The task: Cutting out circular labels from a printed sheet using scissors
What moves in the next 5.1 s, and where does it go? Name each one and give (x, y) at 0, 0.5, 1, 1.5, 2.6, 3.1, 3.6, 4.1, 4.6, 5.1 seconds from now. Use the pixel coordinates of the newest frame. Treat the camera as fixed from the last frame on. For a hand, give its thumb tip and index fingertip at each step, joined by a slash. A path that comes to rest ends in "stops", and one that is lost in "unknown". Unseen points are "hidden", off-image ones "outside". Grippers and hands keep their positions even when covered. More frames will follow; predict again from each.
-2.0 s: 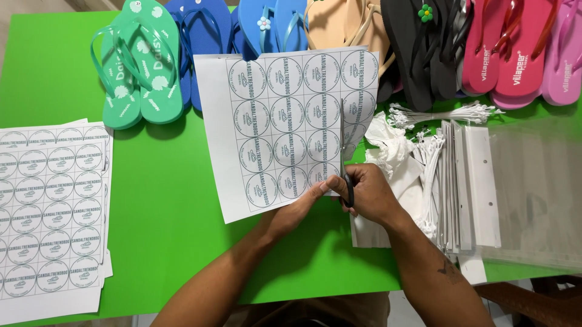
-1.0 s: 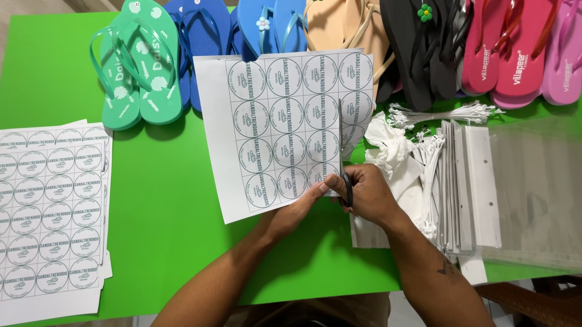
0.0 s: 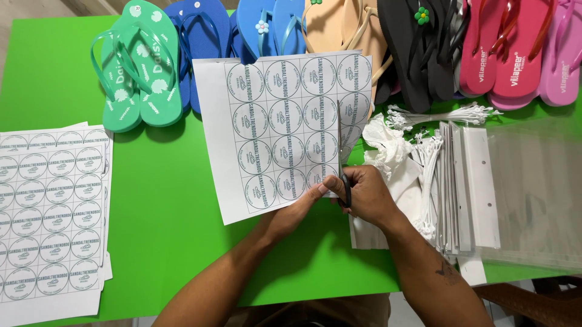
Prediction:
black-handled scissors: (341, 164) (345, 162) (345, 162) (346, 162) (351, 159) (350, 158) (351, 158) stops
printed sheet of circular labels: (273, 134) (280, 134) (280, 134) (280, 135) (286, 138) (286, 138) (287, 137) stops
left hand: (340, 186)/(330, 169) (342, 185)/(329, 171) (341, 184)/(331, 175) (340, 176)/(325, 164) (346, 174)/(333, 162) (342, 174)/(332, 162) (340, 175)/(335, 163) (345, 177)/(336, 168) (349, 183)/(334, 172) (351, 185)/(336, 173)
right hand: (324, 175)/(338, 199) (327, 171)/(346, 197) (328, 171)/(346, 196) (327, 171)/(345, 196) (333, 166)/(350, 194) (333, 167)/(351, 194) (333, 166)/(350, 193) (337, 163)/(353, 191) stops

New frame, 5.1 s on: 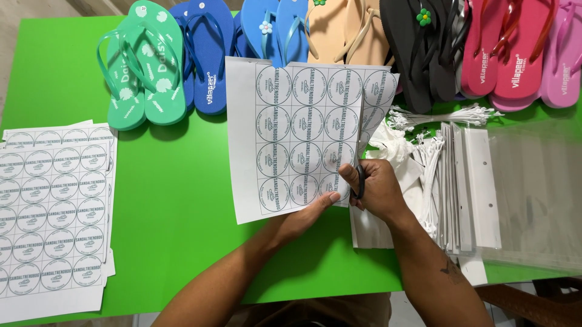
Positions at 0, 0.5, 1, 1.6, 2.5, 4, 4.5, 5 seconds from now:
black-handled scissors: (357, 155) (362, 153) (362, 154) (362, 155) (367, 151) (347, 159) stops
printed sheet of circular labels: (294, 139) (298, 140) (298, 140) (300, 141) (302, 140) (289, 157) (284, 158) (283, 160)
left hand: (353, 184)/(338, 172) (350, 183)/(339, 174) (349, 185)/(340, 179) (351, 187)/(341, 179) (341, 179)/(340, 174) (266, 146)/(260, 139) (271, 139)/(261, 146) (272, 142)/(261, 150)
right hand: (339, 163)/(355, 192) (343, 160)/(353, 187) (344, 161)/(356, 188) (344, 161)/(357, 188) (347, 156)/(357, 185) (332, 175)/(350, 190) (328, 171)/(346, 190) (329, 172)/(344, 189)

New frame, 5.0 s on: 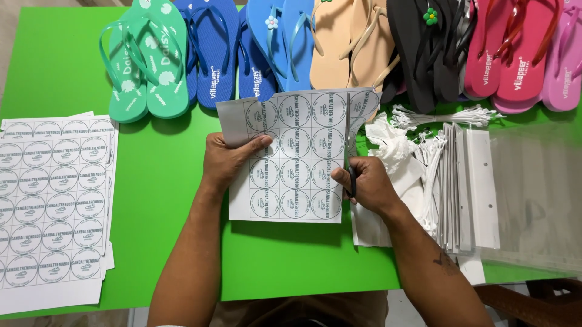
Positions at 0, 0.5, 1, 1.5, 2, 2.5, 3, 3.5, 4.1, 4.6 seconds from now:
black-handled scissors: (347, 156) (348, 156) (348, 156) (348, 155) (348, 155) (349, 154) (354, 149) (373, 144) (416, 137) (413, 135)
printed sheet of circular labels: (286, 156) (288, 156) (288, 156) (288, 156) (289, 159) (288, 158) (283, 157) (200, 128) (193, 137) (193, 137)
left hand: (275, 137)/(264, 145) (277, 138)/(265, 148) (279, 138)/(266, 149) (279, 139)/(265, 148) (281, 142)/(267, 151) (281, 142)/(269, 149) (271, 135)/(258, 147) (187, 116)/(175, 121) (161, 109)/(116, 107) (336, 187)/(331, 147)
right hand: (332, 169)/(346, 187) (331, 169)/(345, 186) (332, 167)/(345, 187) (332, 166)/(345, 187) (333, 165)/(346, 185) (331, 165)/(345, 186) (334, 162)/(343, 184) (347, 153)/(347, 172) (378, 137)/(367, 142) (377, 132)/(365, 142)

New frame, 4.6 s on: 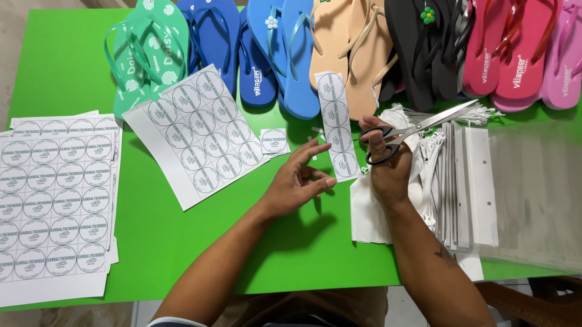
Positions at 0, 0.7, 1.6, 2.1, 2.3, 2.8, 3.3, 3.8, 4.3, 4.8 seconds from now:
black-handled scissors: (409, 132) (400, 133) (395, 139) (394, 139) (403, 136) (416, 134) (393, 141) (320, 174) (316, 175) (315, 175)
strip of circular labels: (337, 126) (327, 139) (316, 175) (307, 176) (314, 171) (319, 131) (292, 151) (247, 131) (273, 144) (275, 145)
left hand: (334, 183)/(329, 144) (335, 176)/(333, 146) (323, 177)/(323, 164) (316, 174)/(312, 173) (287, 145)/(317, 175) (238, 137)/(290, 143) (312, 153)/(317, 164) (269, 137)/(276, 141) (297, 148)/(304, 147) (298, 150)/(304, 146)
right hand: (374, 129)/(362, 140) (362, 135)/(354, 143) (342, 148)/(366, 134) (340, 151)/(364, 137) (350, 144)/(370, 133) (367, 136)/(385, 130) (344, 150)/(357, 139) (313, 195)/(314, 213) (308, 201)/(318, 216) (306, 199)/(317, 216)

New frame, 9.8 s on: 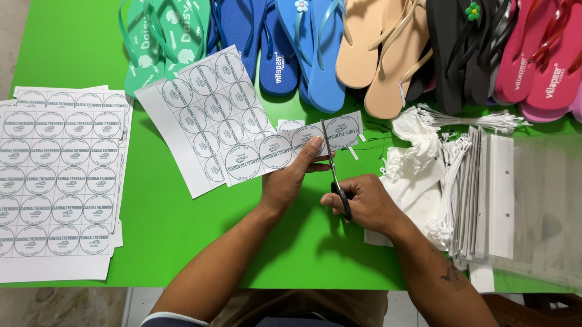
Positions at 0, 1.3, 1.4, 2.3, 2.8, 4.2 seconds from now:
black-handled scissors: (332, 169) (411, 153) (410, 149) (397, 141) (342, 169) (338, 170)
strip of circular labels: (292, 148) (278, 147) (286, 150) (227, 139) stops
single square label with round logo: hidden (342, 144) (348, 152) (331, 145) (319, 140) (318, 144)
left hand: (322, 140)/(324, 135) (330, 149)/(323, 143) (335, 156)/(330, 149) (326, 147)/(322, 154) (313, 139)/(306, 148) (314, 141)/(306, 151)
right hand: (320, 197)/(335, 212) (357, 160)/(377, 145) (360, 155)/(383, 143) (367, 151)/(369, 146) (329, 191)/(327, 203) (324, 191)/(330, 213)

